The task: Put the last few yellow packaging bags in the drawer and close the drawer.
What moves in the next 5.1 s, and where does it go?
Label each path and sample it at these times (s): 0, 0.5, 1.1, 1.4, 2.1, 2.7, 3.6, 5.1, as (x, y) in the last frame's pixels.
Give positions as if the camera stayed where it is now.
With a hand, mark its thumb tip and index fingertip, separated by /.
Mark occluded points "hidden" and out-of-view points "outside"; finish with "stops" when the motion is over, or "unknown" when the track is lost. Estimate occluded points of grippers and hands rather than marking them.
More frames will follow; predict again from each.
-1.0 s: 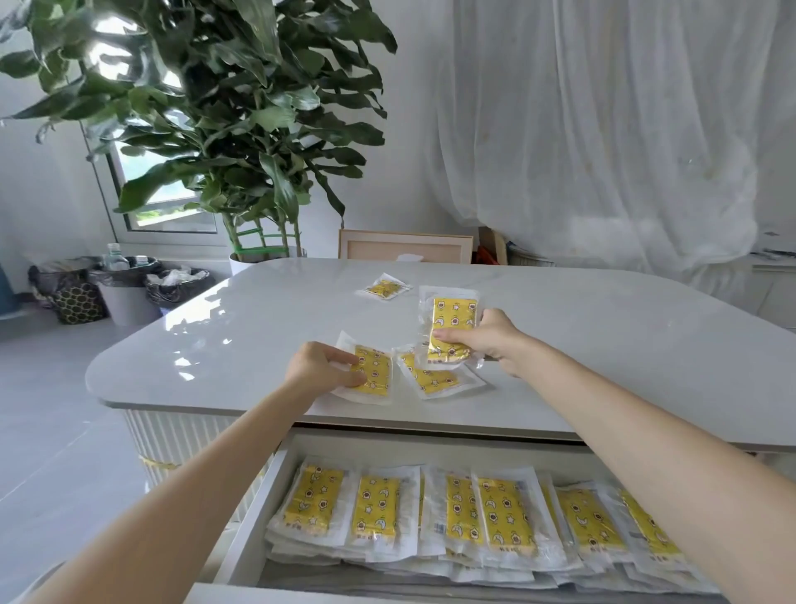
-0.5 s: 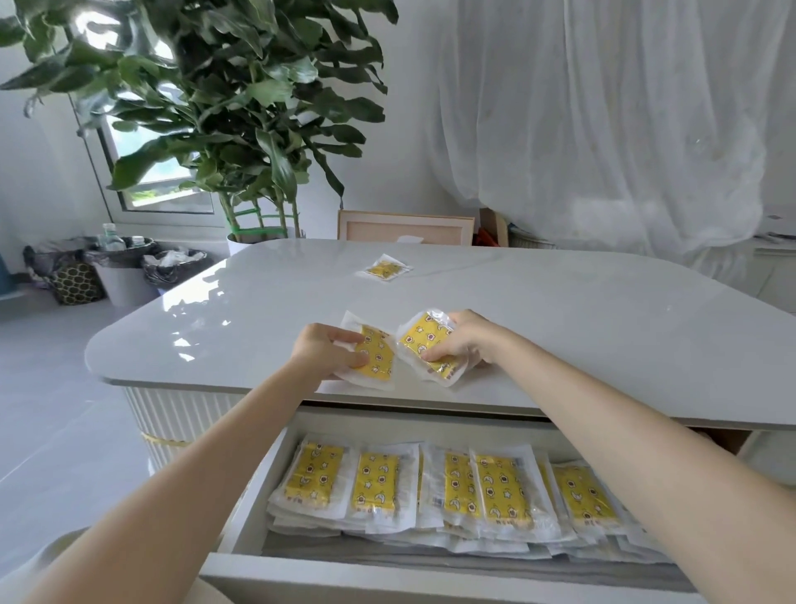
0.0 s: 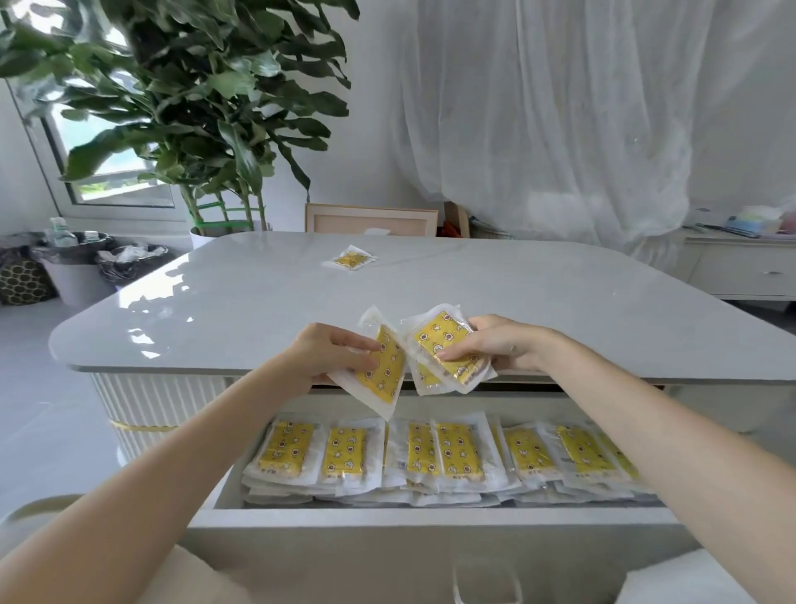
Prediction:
yellow packaging bag: (381, 365) (446, 447) (375, 441) (369, 451) (377, 446) stops
bunch of yellow packaging bags: (448, 347) (560, 459) (553, 435) (589, 430) (608, 458) (576, 451) (531, 442) (531, 442)
left hand: (380, 364)/(381, 349) (449, 447)/(451, 435) (371, 443)/(371, 434) (371, 447)/(380, 419) (376, 497)/(413, 430) (420, 503)/(455, 440) (387, 330)/(396, 317) (312, 297)/(321, 291)
right hand: (439, 362)/(439, 349) (556, 469)/(553, 461) (550, 433)/(554, 431) (592, 428)/(603, 423) (577, 471)/(555, 429) (536, 503)/(511, 506) (457, 346)/(444, 338) (361, 285)/(360, 284)

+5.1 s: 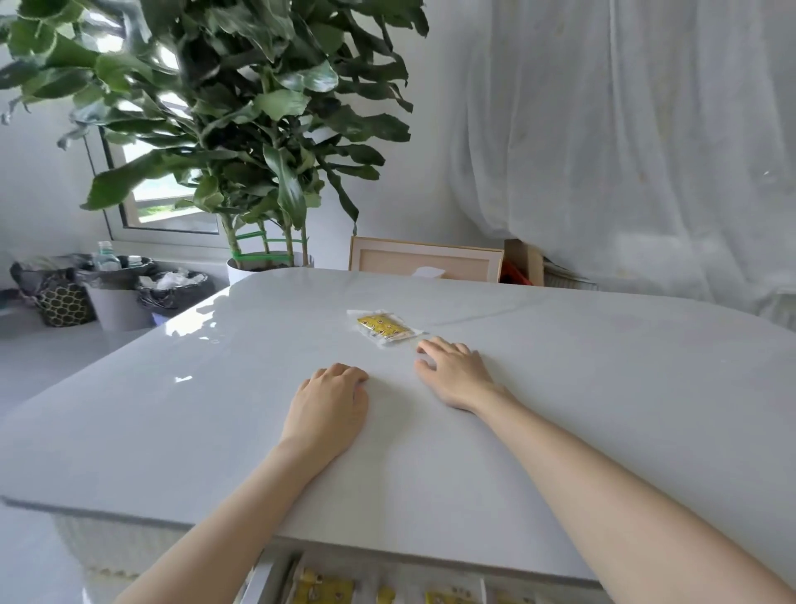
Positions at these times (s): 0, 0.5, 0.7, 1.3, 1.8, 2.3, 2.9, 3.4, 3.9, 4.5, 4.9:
yellow packaging bag: (383, 326) (383, 326) (377, 326) (383, 354) (426, 458) (500, 571) outside outside outside hidden hidden
white table drawer: (423, 583) (423, 583) (423, 583) (423, 583) (423, 583) (423, 583) (423, 583) (423, 583) (423, 583) outside outside
left hand: (356, 380)/(367, 368) (351, 384)/(366, 374) (340, 368)/(358, 368) (334, 381)/(348, 373) (395, 447)/(373, 412) (444, 498)/(421, 479) outside/(513, 600) outside outside outside outside/(474, 545)
right hand: (421, 357)/(418, 352) (388, 354)/(393, 320) (371, 341)/(384, 312) (389, 370)/(384, 351) (422, 486)/(425, 446) outside/(468, 481) outside outside outside outside outside

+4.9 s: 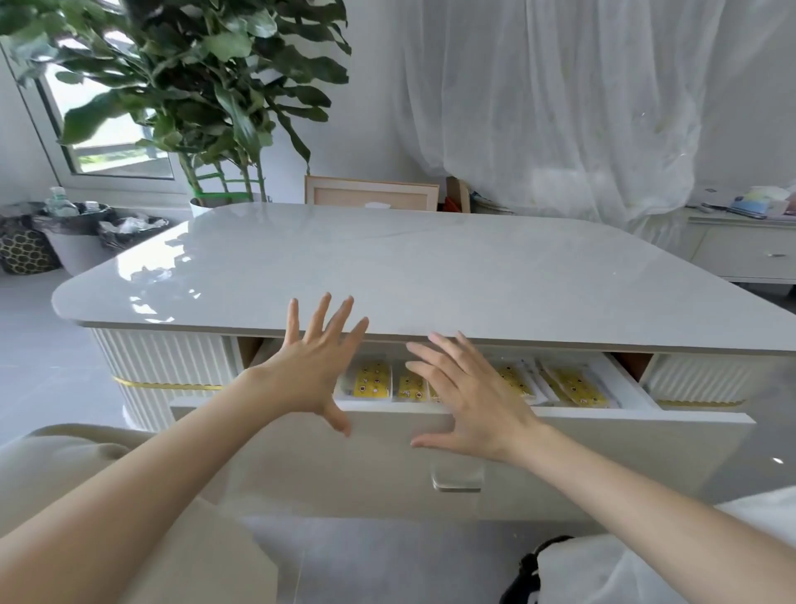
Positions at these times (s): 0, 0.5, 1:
white table drawer: (450, 423) (443, 397) (441, 388)
left hand: (356, 428)/(363, 310) (354, 354)/(364, 302) (348, 365)/(364, 320)
right hand: (406, 441)/(413, 364) (422, 403)/(428, 336) (408, 362)/(423, 328)

